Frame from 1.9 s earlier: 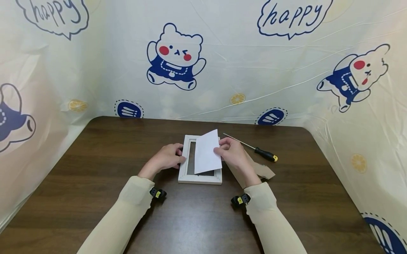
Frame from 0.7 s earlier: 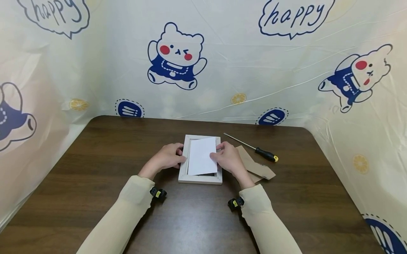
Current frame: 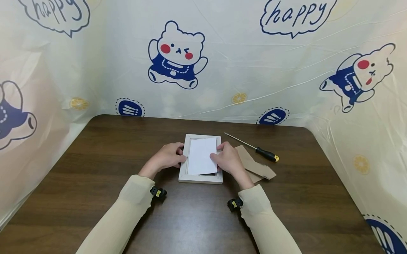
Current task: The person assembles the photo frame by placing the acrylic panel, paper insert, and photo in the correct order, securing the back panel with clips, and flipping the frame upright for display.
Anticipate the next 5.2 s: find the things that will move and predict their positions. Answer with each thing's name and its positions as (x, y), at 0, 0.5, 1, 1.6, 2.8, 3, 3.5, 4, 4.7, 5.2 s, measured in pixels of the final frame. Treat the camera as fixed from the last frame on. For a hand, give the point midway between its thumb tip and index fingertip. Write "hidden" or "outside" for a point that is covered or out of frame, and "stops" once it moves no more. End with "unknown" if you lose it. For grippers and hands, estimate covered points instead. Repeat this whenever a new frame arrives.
right hand: (209, 152) (208, 152) (205, 154) (205, 154) (205, 155) (205, 154) (217, 145) (229, 142) (241, 146) (242, 152)

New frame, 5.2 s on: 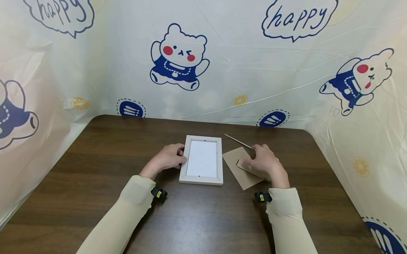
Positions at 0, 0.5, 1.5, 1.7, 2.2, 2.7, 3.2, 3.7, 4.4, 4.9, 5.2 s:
brown back panel with stand: (244, 168) (245, 168) (245, 167) (245, 167) (246, 167) (247, 166) (245, 164) (244, 163) (234, 152) (225, 149) (217, 148)
right hand: (242, 154) (242, 161) (239, 163) (240, 161) (240, 161) (242, 159) (243, 156) (243, 154) (236, 144) (226, 141) (219, 140)

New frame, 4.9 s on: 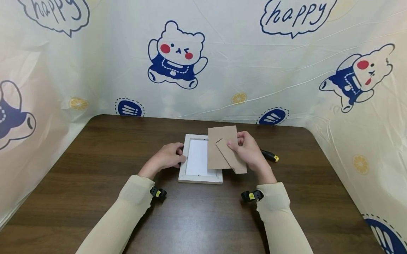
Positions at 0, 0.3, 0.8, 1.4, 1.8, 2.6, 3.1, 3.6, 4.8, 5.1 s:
brown back panel with stand: (223, 147) (216, 146) (208, 150) (204, 153) (203, 154) stops
right hand: (226, 140) (219, 139) (211, 142) (206, 145) stops

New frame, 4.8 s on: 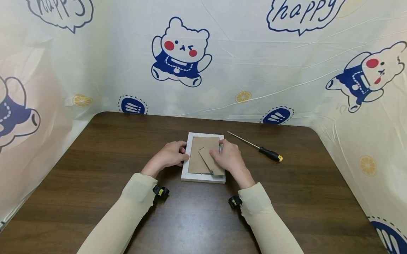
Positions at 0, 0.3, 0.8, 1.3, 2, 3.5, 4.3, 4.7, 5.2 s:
right hand: (209, 146) (209, 146) (209, 148) (208, 149) (213, 146) (255, 148) (255, 151) (255, 151) (253, 148)

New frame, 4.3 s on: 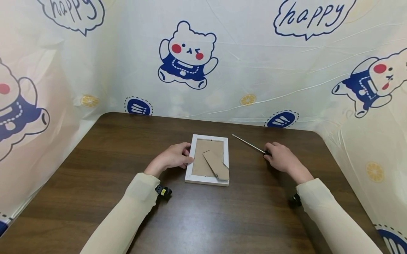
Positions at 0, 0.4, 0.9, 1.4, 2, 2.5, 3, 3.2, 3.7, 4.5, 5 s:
screwdriver with black and yellow handle: (261, 150) (262, 151) (260, 149) (254, 145) (250, 145) (247, 148) (246, 149) (246, 149) (245, 148) (245, 144) (242, 136)
right hand: (259, 154) (260, 155) (257, 151) (248, 147) (244, 148) (241, 152) (241, 152) (241, 153) (240, 152) (240, 147) (237, 140)

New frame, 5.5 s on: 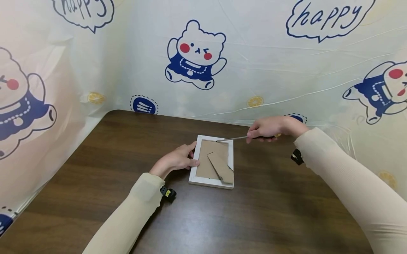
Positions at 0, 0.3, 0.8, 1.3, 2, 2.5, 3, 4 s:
screwdriver with black and yellow handle: (248, 137) (248, 138) (244, 138) (242, 139) (240, 143) (238, 146) (236, 150) (235, 155)
right hand: (243, 140) (242, 141) (236, 141) (235, 143) (234, 146) (232, 149) (231, 154) (234, 164)

